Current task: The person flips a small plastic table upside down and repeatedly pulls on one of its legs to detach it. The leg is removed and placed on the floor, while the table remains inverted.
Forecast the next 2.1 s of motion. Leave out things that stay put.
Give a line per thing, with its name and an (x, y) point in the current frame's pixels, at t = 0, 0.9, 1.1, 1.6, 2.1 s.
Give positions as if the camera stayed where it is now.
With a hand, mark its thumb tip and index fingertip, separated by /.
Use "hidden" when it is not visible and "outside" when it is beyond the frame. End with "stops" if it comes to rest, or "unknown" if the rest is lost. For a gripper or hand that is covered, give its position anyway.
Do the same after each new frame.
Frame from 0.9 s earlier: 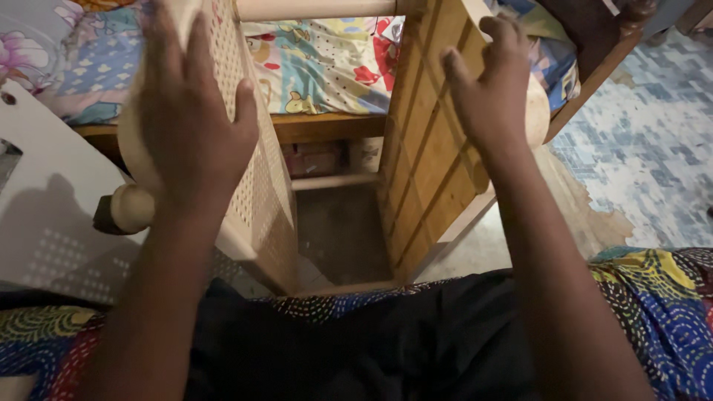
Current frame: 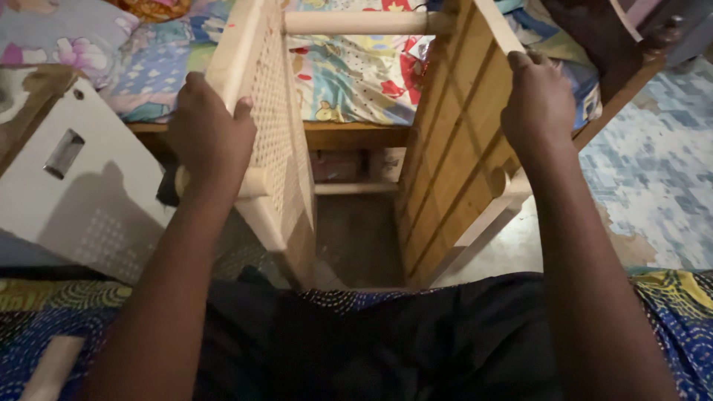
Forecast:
left hand: (247, 102)/(205, 87) (247, 96)/(208, 79) (247, 96)/(207, 76) (244, 103)/(207, 68) (242, 108)/(212, 65)
right hand: (524, 95)/(510, 62) (509, 122)/(514, 83) (512, 122)/(513, 90) (499, 108)/(508, 53) (508, 106)/(526, 55)

